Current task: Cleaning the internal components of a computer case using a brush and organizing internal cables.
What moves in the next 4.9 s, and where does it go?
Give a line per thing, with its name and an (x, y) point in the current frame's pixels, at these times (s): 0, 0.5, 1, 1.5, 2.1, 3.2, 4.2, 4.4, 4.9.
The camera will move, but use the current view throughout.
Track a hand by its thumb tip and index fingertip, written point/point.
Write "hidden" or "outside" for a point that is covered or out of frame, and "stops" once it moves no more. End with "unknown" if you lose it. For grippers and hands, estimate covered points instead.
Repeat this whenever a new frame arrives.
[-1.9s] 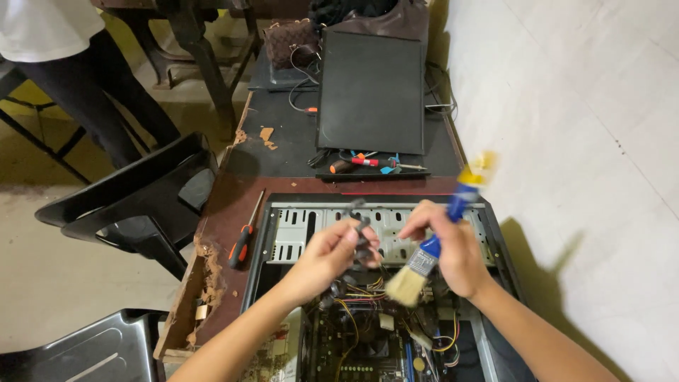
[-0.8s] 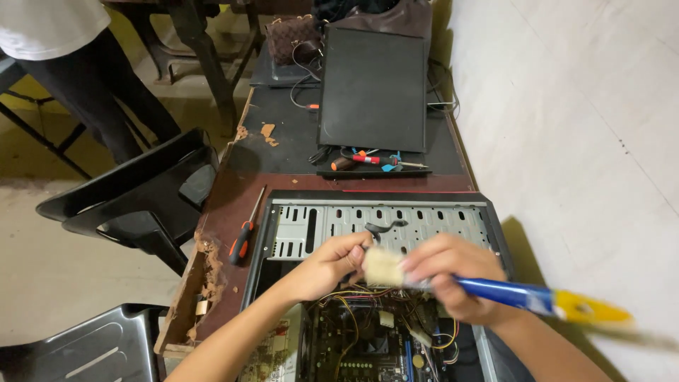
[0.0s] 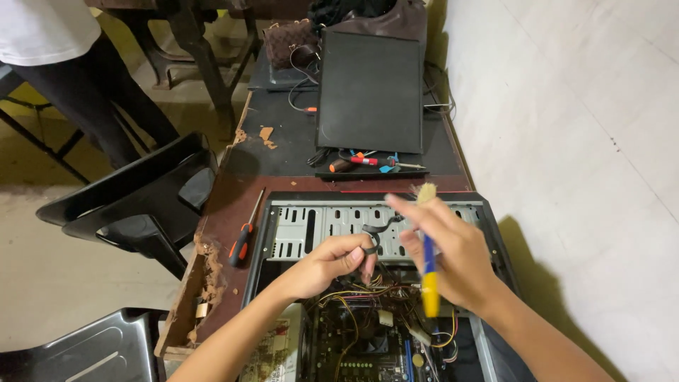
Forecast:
paintbrush with blue and yellow handle: (429, 253) (432, 263) (464, 266) (467, 303) (471, 296) (476, 273) (485, 265) (475, 267) (468, 245)
coiled black SATA cable: (371, 244) (374, 248) (366, 245) (364, 234) (361, 233) (360, 242) (358, 246) (355, 250) (341, 261)
left hand: (367, 248)/(373, 273) (372, 259)/(385, 259) (368, 255)/(367, 250) (373, 262)/(368, 254) (368, 260)/(363, 252) (368, 259)/(355, 259) (361, 254)/(350, 255) (361, 260)/(349, 258) (337, 248)/(337, 248)
right hand: (403, 233)/(393, 212) (393, 236)/(392, 245) (419, 239)/(413, 201) (410, 274)/(386, 275) (407, 279)/(392, 279) (416, 247)/(405, 247) (420, 242)/(409, 240) (415, 257)/(402, 258) (412, 224)/(401, 226)

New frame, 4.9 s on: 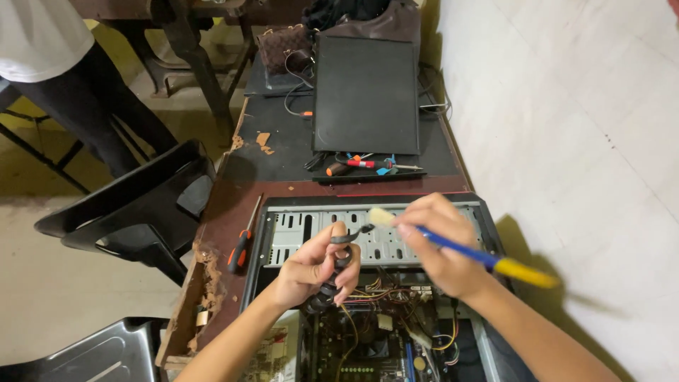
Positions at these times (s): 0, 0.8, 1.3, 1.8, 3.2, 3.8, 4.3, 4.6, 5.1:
paintbrush with blue and yellow handle: (462, 248) (454, 288) (461, 259) (481, 297) (479, 306) (472, 282) (485, 311) (481, 303) (500, 296)
coiled black SATA cable: (335, 267) (319, 271) (322, 273) (348, 273) (343, 273) (341, 272) (339, 279) (333, 279) (327, 273)
left hand: (330, 254)/(331, 255) (335, 223)/(342, 257) (340, 228)/(345, 256) (357, 241)/(353, 269) (352, 239)/(351, 269) (351, 239)/(349, 271) (357, 241)/(355, 279) (352, 236)/(349, 264) (342, 223)/(346, 262)
right hand: (405, 228)/(394, 231) (408, 280)/(391, 270) (411, 258)/(401, 275) (413, 274)/(410, 285) (414, 279)/(394, 276) (409, 267)/(415, 287) (408, 282)/(398, 285) (411, 277)/(404, 285) (430, 274)/(418, 286)

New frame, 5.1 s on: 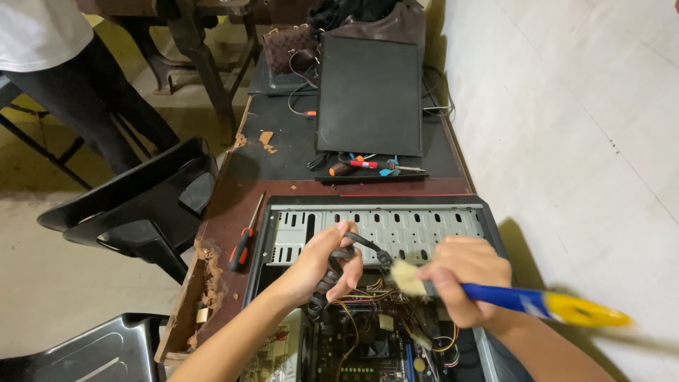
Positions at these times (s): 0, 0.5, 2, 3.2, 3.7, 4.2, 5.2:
paintbrush with blue and yellow handle: (507, 297) (511, 289) (447, 310) (421, 334) (433, 295) (413, 250) (423, 300)
coiled black SATA cable: (333, 271) (332, 271) (349, 252) (346, 257) (349, 260) (373, 267) (360, 230)
left hand: (349, 222)/(352, 260) (349, 224)/(347, 259) (329, 223)/(371, 238) (338, 218)/(358, 245) (350, 223)/(371, 255) (373, 248)/(386, 262) (355, 225)/(377, 230)
right hand: (437, 274)/(424, 286) (444, 268)/(418, 275) (383, 300)/(375, 285) (358, 321)/(352, 309) (380, 275)/(375, 268) (376, 268)/(382, 280) (375, 286)/(365, 276)

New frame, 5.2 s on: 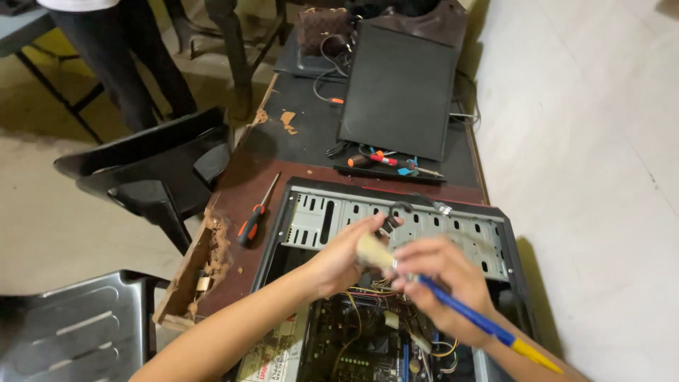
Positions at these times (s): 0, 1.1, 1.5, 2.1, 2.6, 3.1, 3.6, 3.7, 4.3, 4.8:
paintbrush with blue and yellow handle: (456, 305) (463, 315) (497, 306) (478, 305) (497, 314) (489, 329) (504, 301) (508, 307) (515, 303) (495, 274)
coiled black SATA cable: (388, 225) (389, 227) (380, 235) (392, 241) (397, 237) (411, 233) (398, 236) (395, 234) (398, 222) (386, 227)
left hand: (385, 219)/(404, 228) (383, 219)/(403, 228) (384, 223)/(404, 233) (389, 232)/(404, 241) (400, 255)/(406, 244) (402, 257)/(414, 245) (396, 252)/(402, 245) (393, 248)/(391, 258) (393, 240)/(389, 252) (384, 228)/(384, 250)
right hand: (408, 283)/(397, 272) (410, 280)/(406, 275) (436, 275)/(427, 274) (421, 276)/(410, 282) (446, 294)/(422, 293) (441, 291)/(428, 289) (465, 248)/(450, 248) (474, 258)/(455, 255) (458, 259)/(443, 266) (453, 233)/(445, 239)

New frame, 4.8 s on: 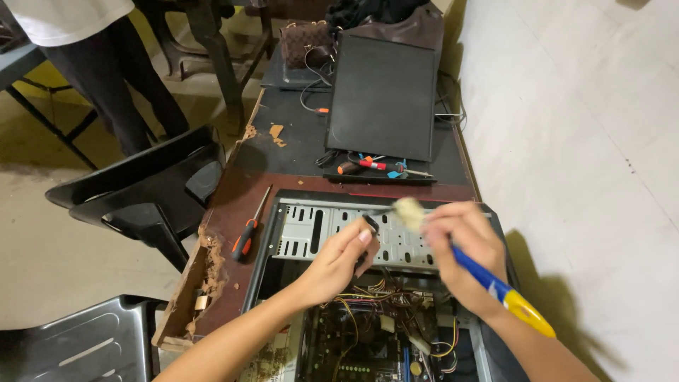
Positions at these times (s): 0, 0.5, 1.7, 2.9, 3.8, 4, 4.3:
paintbrush with blue and yellow handle: (474, 270) (452, 308) (460, 310) (431, 343) (454, 292) (439, 291) (411, 281)
coiled black SATA cable: (368, 231) (366, 233) (350, 252) (352, 245) (352, 249) (348, 240) (342, 229)
left hand: (366, 233)/(368, 254) (357, 226)/(370, 230) (359, 223)/(377, 209) (347, 221)/(358, 215) (352, 222)/(364, 218) (344, 218)/(356, 213) (323, 202)/(337, 206)
right hand: (431, 233)/(425, 238) (408, 292)/(393, 284) (403, 283)/(397, 287) (388, 326)/(373, 317) (406, 257)/(402, 252) (393, 265)/(388, 273) (372, 278)/(374, 288)

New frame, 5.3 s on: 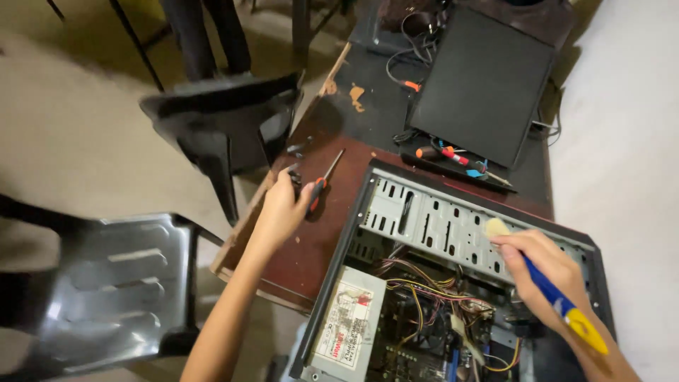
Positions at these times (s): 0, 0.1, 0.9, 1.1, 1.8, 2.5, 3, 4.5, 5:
paintbrush with blue and yellow handle: (545, 286) (528, 276) (530, 267) (531, 269) (566, 267) (554, 243) (537, 256) hidden hidden
coiled black SATA cable: (295, 175) (291, 173) (335, 191) stops
small yellow and black screwdriver: hidden hidden hidden hidden hidden hidden hidden (568, 237) (460, 228)
left hand: (311, 184)/(297, 178) (299, 189)/(289, 172) (337, 199)/(325, 199) (333, 196)/(328, 201) (354, 154)/(353, 141) (424, 273)/(441, 226) (416, 282)/(425, 222) (435, 288)/(431, 219) (462, 242)/(473, 215)
right hand: (505, 250)/(491, 242) (496, 239)/(482, 236) (499, 231)/(490, 232) (499, 231)/(490, 232) (526, 232)/(510, 219) (527, 231)/(522, 223) (519, 245)/(506, 244) (566, 248)/(579, 216) (471, 238)/(479, 224)

